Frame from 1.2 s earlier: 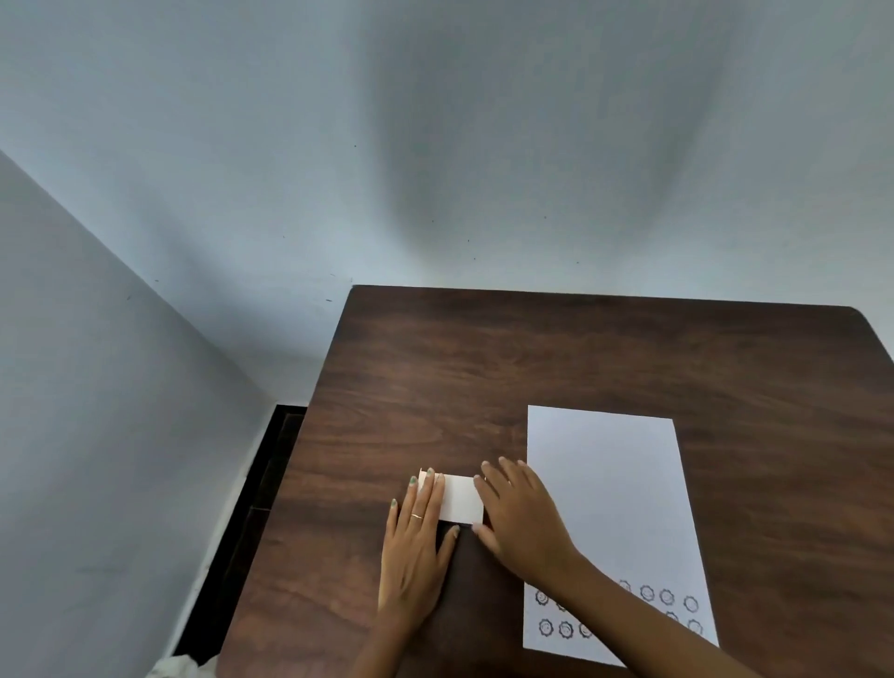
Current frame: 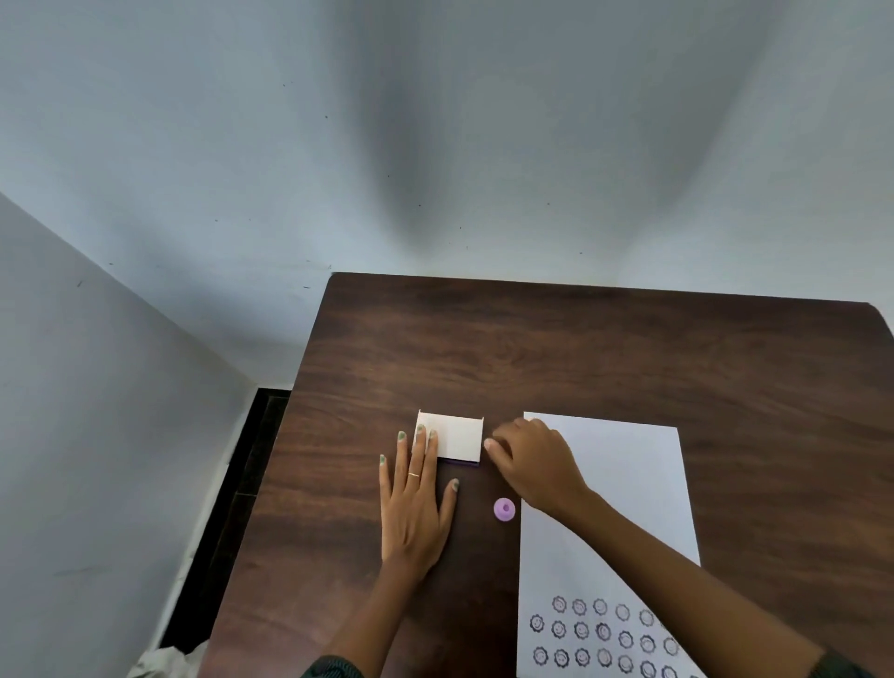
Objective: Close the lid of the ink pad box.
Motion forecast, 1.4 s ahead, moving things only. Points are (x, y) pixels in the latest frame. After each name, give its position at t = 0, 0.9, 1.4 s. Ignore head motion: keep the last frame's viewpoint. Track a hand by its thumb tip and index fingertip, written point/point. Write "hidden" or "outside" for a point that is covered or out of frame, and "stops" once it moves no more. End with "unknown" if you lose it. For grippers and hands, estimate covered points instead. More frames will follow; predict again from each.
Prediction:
small purple stamp: (504, 509) (506, 446) (501, 438)
left hand: (450, 479)/(429, 436) (462, 497)/(441, 452) (462, 497)/(441, 453)
right hand: (487, 435)/(496, 439) (503, 440)/(500, 430) (498, 429)/(497, 415)

